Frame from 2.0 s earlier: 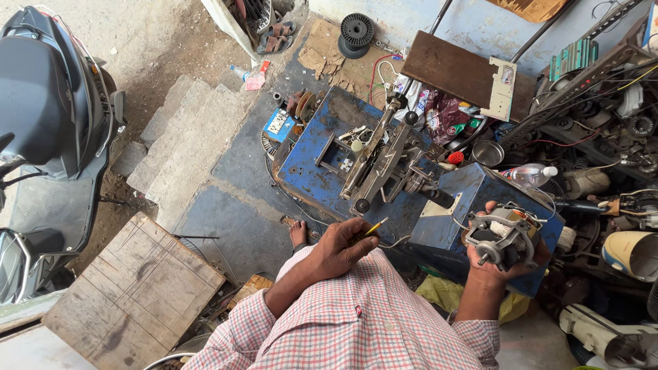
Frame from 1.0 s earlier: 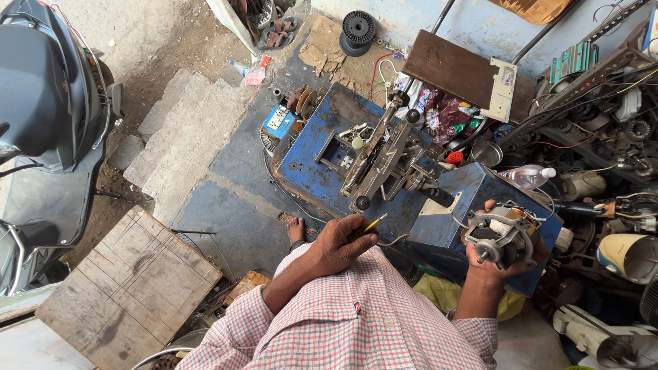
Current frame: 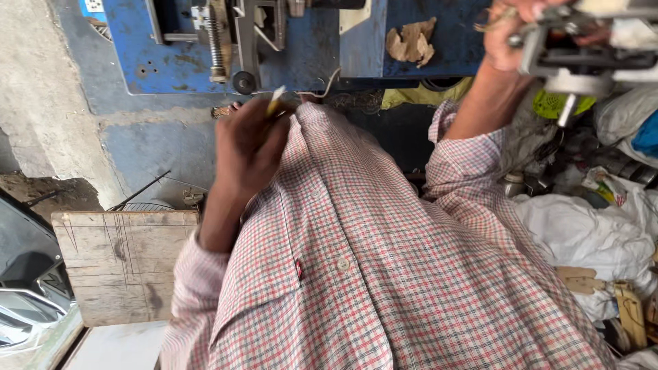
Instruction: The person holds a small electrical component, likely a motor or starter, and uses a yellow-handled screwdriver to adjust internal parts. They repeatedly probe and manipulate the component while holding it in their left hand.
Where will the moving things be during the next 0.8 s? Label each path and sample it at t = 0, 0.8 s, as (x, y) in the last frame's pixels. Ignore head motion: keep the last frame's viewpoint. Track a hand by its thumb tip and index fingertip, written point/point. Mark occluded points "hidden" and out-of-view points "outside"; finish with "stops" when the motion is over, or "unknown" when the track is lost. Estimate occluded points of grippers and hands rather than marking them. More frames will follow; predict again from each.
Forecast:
small electric motor: (588, 43) (537, 28)
yellow-handled screwdriver: (273, 104) (321, 98)
left hand: (286, 119)/(288, 113) (327, 111)/(326, 100)
right hand: (599, 15)/outside (530, 32)/outside

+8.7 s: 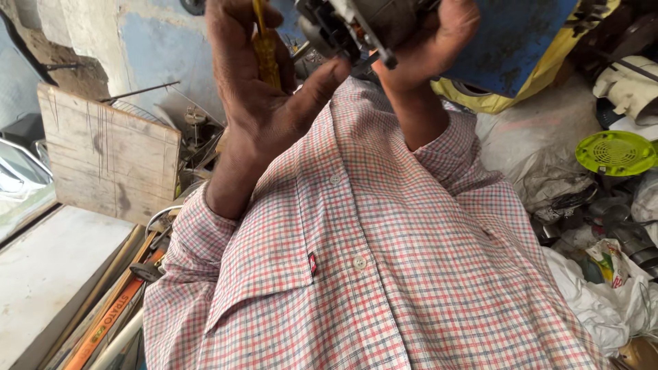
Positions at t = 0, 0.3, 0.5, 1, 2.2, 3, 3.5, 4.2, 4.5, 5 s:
small electric motor: (360, 25) (351, 34) (344, 38) (350, 28) outside (470, 35) (480, 61) (190, 21) outside outside
yellow-handled screwdriver: (264, 43) (273, 37) (280, 33) (272, 24) hidden outside outside stops
left hand: (332, 72)/(262, 5) (324, 65)/outside (326, 72)/outside (301, 66)/outside outside outside unknown

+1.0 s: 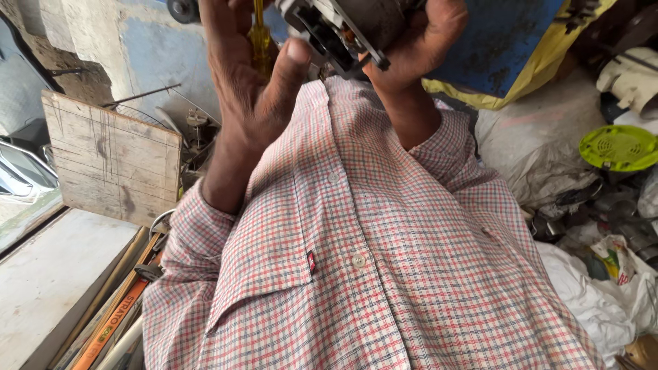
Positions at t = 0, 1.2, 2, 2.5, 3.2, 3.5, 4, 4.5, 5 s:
small electric motor: (344, 28) outside (465, 30) (476, 56) (186, 28) outside outside outside outside
yellow-handled screwdriver: (259, 33) hidden outside outside stops
left hand: (296, 68)/outside outside/(283, 367) (168, 1)/outside unknown
right hand: (411, 34)/outside outside (488, 25)/outside (515, 32)/outside (212, 3)/outside outside outside outside outside

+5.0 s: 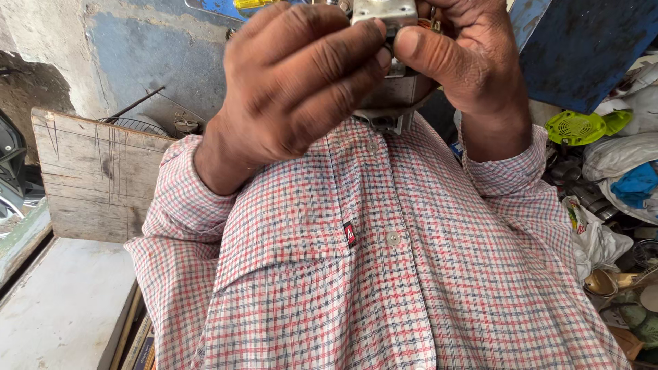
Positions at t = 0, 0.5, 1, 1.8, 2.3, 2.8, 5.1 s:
small electric motor: (389, 64) (386, 75) (391, 72) (399, 72) (398, 81) (399, 64) (467, 87)
left hand: (375, 76)/(386, 53) (379, 79)/(376, 66) (361, 95)/(372, 73) (394, 132)/(387, 117) (395, 144)/(388, 127) (387, 140)/(406, 111) unknown
right hand: (416, 54)/(387, 24) (408, 61)/(390, 42) (412, 63)/(385, 28) (389, 133)/(386, 21) (392, 155)/(396, 35) (411, 120)/(396, 24) (421, 64)/outside

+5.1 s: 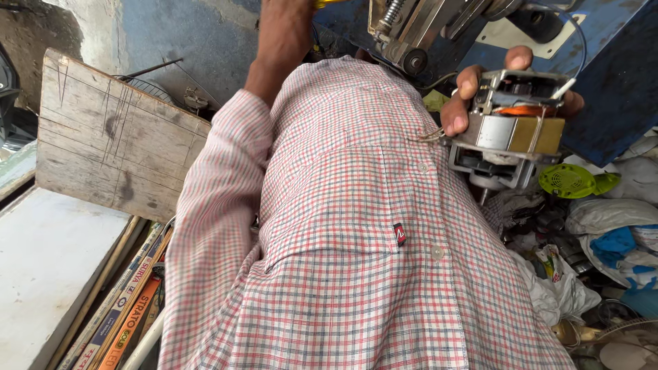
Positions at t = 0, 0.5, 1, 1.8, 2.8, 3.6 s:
small electric motor: (509, 128) (492, 61) (464, 68) (453, 82) (451, 40) outside
yellow-handled screwdriver: hidden (316, 14) (413, 44) (428, 30) outside outside
right hand: (476, 101)/(477, 35) (571, 54)/outside (517, 69)/(499, 16) (480, 94)/(478, 35) (513, 13)/outside outside

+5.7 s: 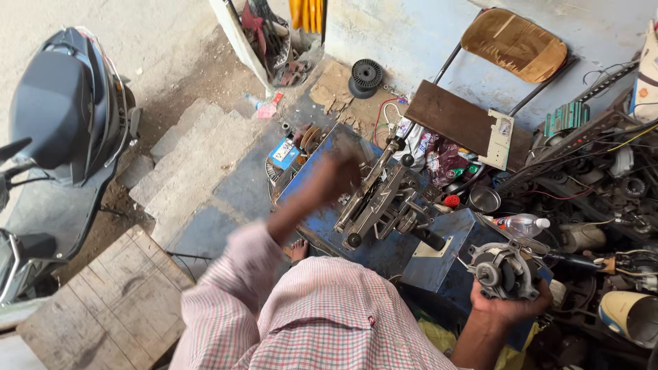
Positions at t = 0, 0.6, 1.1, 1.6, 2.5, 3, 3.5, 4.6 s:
yellow-handled screwdriver: hidden (382, 234) hidden hidden (387, 239) (388, 242) (387, 243) (286, 219)
left hand: (362, 179)/(365, 179) (382, 233)/(375, 230) (360, 135)/(362, 129) (357, 71)/(341, 65) (383, 243)/(377, 236) (384, 247)/(378, 241) (386, 248)/(379, 243) (292, 191)/(307, 197)
right hand: (545, 281)/(529, 251) (540, 279)/(523, 252) (538, 274)/(519, 246) (539, 276)/(521, 248) (540, 284)/(523, 255) (543, 288)/(526, 258) (546, 289)/(530, 261) (555, 305)/(552, 264)

